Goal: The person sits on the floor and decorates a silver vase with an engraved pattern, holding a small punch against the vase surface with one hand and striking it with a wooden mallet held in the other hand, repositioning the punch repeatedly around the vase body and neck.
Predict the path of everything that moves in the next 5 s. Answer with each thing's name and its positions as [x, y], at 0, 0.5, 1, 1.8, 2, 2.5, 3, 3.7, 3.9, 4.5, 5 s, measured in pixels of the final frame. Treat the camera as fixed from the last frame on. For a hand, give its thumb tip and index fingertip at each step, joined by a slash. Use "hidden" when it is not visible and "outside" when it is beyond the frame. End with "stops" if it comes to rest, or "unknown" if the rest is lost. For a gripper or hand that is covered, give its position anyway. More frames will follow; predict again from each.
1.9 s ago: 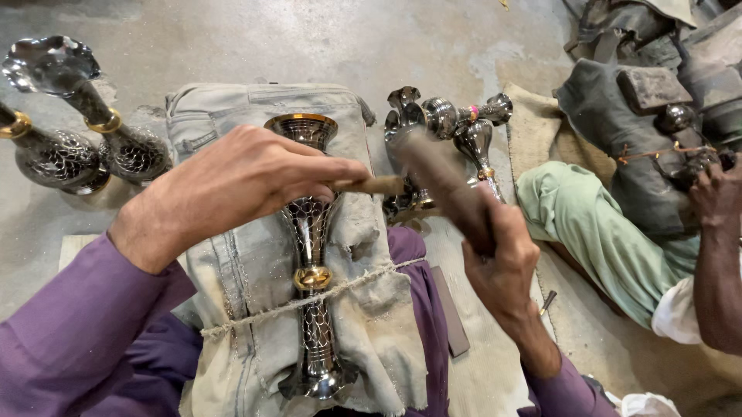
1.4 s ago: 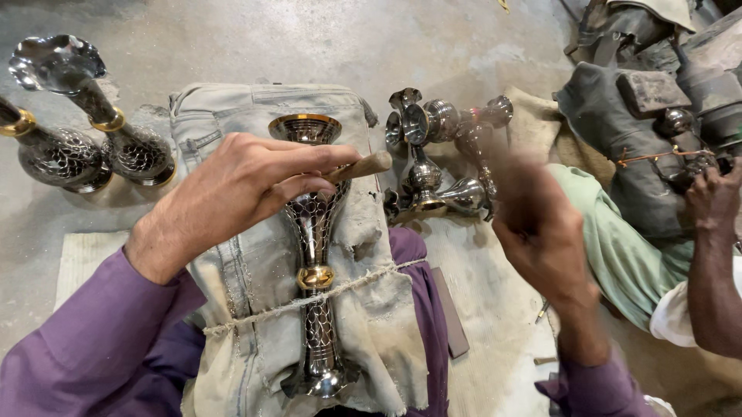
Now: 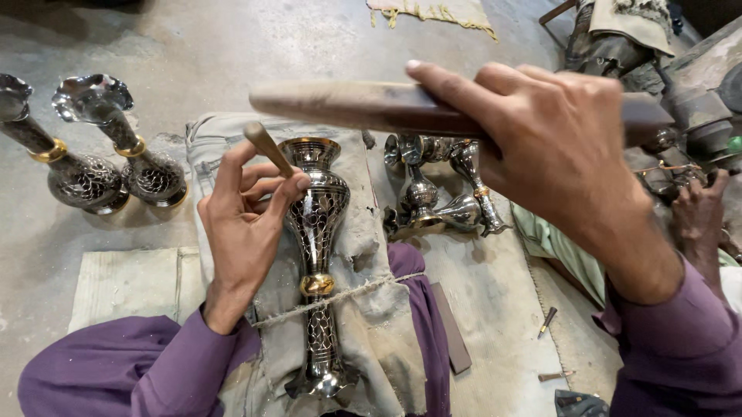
small engraving punch: [274, 153] [275, 151] [276, 151] [334, 143] [340, 141] [367, 170] [345, 147] [291, 145] [283, 151] [271, 150] [313, 139]
flat wooden mallet: [461, 110] [454, 129] [402, 76] [454, 68] [437, 121] [476, 162] [436, 147] [403, 42] [371, 56] [443, 75] [468, 102]
left hand: [299, 176]/[270, 139] [306, 173]/[269, 144] [306, 173]/[271, 144] [328, 176]/[328, 133] [332, 176]/[340, 131] [339, 193]/[371, 161] [328, 178]/[344, 141] [313, 175]/[288, 138] [310, 179]/[280, 142] [301, 172]/[266, 139] [317, 173]/[311, 130]
right hand: [471, 113]/[432, 69] [452, 148]/[426, 109] [442, 70]/[391, 41] [466, 135]/[462, 63] [481, 165]/[467, 98] [471, 215]/[490, 165] [484, 190]/[472, 137] [452, 86]/[400, 55] [457, 81]/[402, 9] [444, 67]/[379, 50] [476, 120]/[448, 77]

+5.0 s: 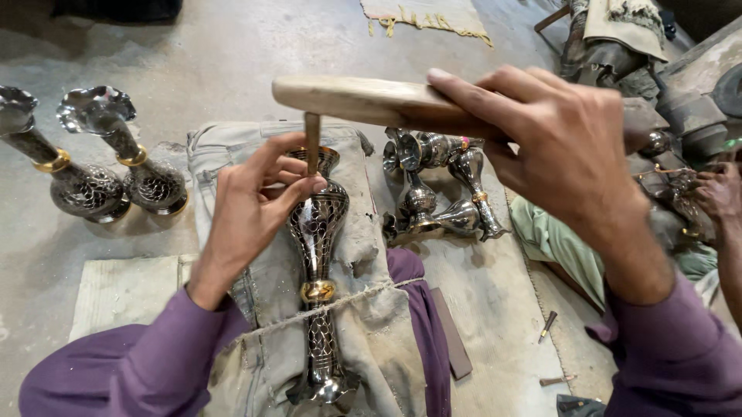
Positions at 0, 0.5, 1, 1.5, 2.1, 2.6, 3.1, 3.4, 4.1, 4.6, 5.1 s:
small engraving punch: [312, 147] [354, 175] [335, 157] [297, 151] [328, 178] [351, 195] [332, 185] [318, 182] [344, 190] [341, 196] [326, 195]
flat wooden mallet: [464, 110] [459, 168] [455, 152] [447, 108] [510, 211] [532, 151] [471, 144] [419, 163] [403, 174] [397, 166] [403, 174]
left hand: [317, 180]/[310, 138] [330, 199]/[362, 164] [322, 187]/[338, 148] [311, 182]/[296, 142] [322, 205]/[330, 166] [327, 220]/[352, 184] [319, 210]/[328, 168] [315, 202]/[315, 162] [327, 218]/[344, 178] [326, 221]/[344, 180] [320, 212]/[324, 175]
right hand: [472, 127]/[443, 86] [492, 201]/[484, 170] [481, 166]/[471, 127] [472, 119]/[427, 88] [411, 281]/[430, 246] [464, 236]/[485, 205] [477, 220]/[490, 160] [485, 204]/[477, 143] [467, 220]/[457, 164] [470, 203]/[470, 154] [472, 215]/[454, 159]

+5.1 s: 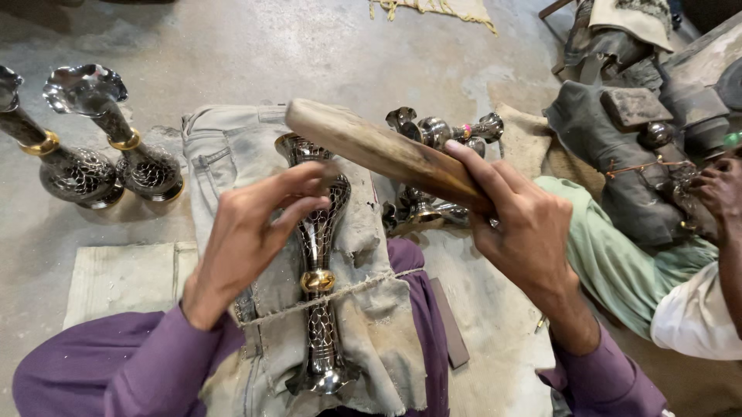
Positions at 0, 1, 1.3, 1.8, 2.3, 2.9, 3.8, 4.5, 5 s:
small engraving punch: [327, 183] [280, 208] [281, 208] [297, 203] [313, 199] [369, 218] [285, 210] [229, 210] [190, 210]
flat wooden mallet: [406, 162] [418, 167] [428, 174] [402, 178] [394, 169] [421, 223] [442, 162] [311, 245] [353, 391]
left hand: [320, 201]/[325, 163] [303, 217]/[274, 196] [302, 214]/[272, 195] [299, 219]/[278, 196] [315, 211]/[308, 179] [326, 222]/[369, 214] [303, 214]/[278, 197] [256, 238]/[230, 214] [220, 229]/[190, 203]
right hand: [475, 205]/[459, 148] [417, 157]/[363, 121] [433, 165]/[364, 135] [420, 168]/[359, 138] [443, 169]/[425, 129] [446, 251]/[459, 216] [447, 157]/[399, 135] [396, 258]/[396, 229] [351, 392]/[345, 360]

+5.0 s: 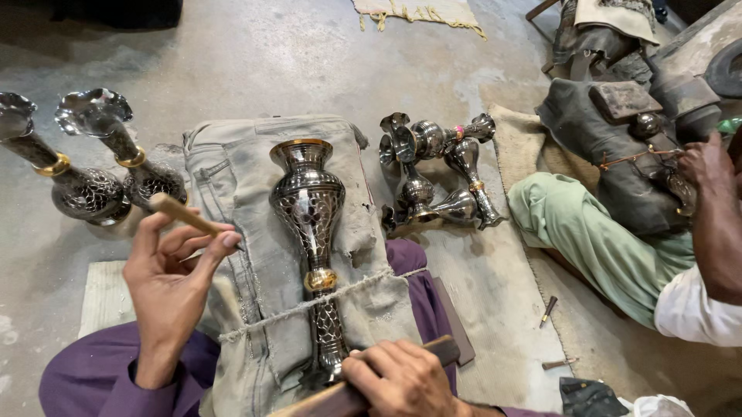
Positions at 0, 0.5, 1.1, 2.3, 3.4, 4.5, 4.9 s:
small engraving punch: [195, 220] [304, 192] [351, 203] [292, 195] [370, 225] [359, 207] [270, 209]
flat wooden mallet: [359, 388] [462, 280] [437, 187] [404, 173] [432, 227] [435, 213] [443, 232]
left hand: [225, 236]/[195, 213] [303, 215]/[309, 175] [334, 229]/[362, 198] [304, 214]/[287, 179] [329, 229]/[370, 217] [330, 230]/[354, 203] [281, 209]/[283, 199]
right hand: [358, 390]/[350, 358] [405, 328]/[421, 310] [441, 255]/[460, 219] [455, 187]/[430, 135] [449, 263]/[461, 236] [464, 249]/[474, 205] [449, 271]/[457, 235]

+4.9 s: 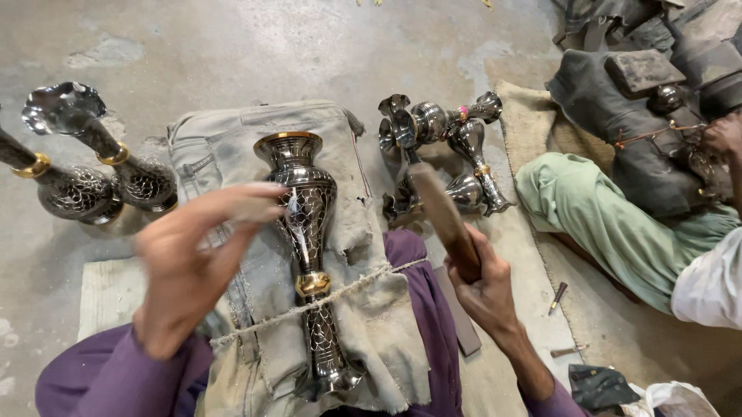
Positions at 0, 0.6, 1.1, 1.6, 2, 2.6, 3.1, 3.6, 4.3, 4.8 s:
small engraving punch: [255, 210] [204, 251] [199, 209] [249, 144] [321, 137] [326, 139] [302, 131] [343, 146] [345, 158] [338, 148]
flat wooden mallet: [446, 222] [383, 207] [331, 98] [286, 83] [403, 90] [430, 99] [419, 95] [417, 138] [432, 161] [428, 180]
left hand: [268, 209]/[268, 199] [219, 257]/[230, 245] [230, 224]/[204, 176] [270, 178]/[254, 117] [315, 173]/[324, 125] [315, 176]/[328, 132] [313, 168]/[300, 118] [323, 178]/[344, 141] [323, 184]/[351, 149] [322, 178]/[344, 132]
right hand: [453, 263]/[461, 226] [386, 260]/[394, 214] [321, 142]/[325, 97] [288, 145]/[299, 93] [393, 161]/[415, 98] [455, 160]/[456, 94] [440, 155]/[439, 73] [463, 184]/[459, 124] [472, 203]/[475, 154] [457, 226]/[458, 173]

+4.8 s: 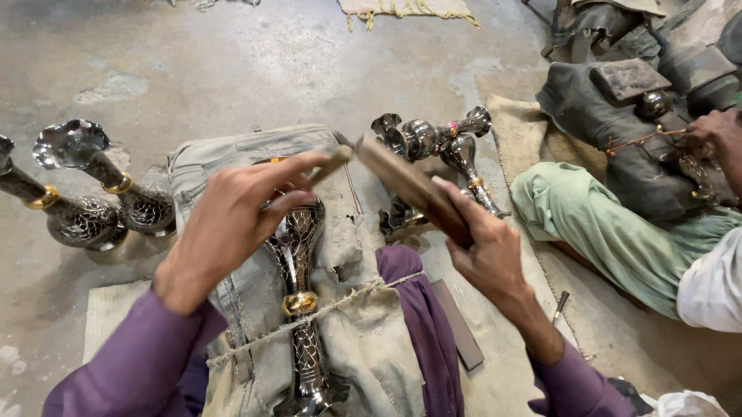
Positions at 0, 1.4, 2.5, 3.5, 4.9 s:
engraved silver vase with gold band: [297, 277] [297, 277] [221, 213] outside [165, 186]
small engraving punch: [326, 169] [257, 329] [34, 306] hidden [105, 167]
flat wooden mallet: [420, 195] [388, 191] [416, 277] [465, 215] [467, 168]
frayed white rope: [305, 320] [307, 312] [389, 334] stops
left hand: [312, 198]/[331, 153] [269, 335]/[268, 315] [119, 253]/[112, 244] outside [135, 134]/[146, 147]
right hand: [451, 239]/[448, 187] [399, 215]/[402, 189] [406, 316]/[397, 290] [444, 237]/[445, 214] [435, 171]/[452, 146]

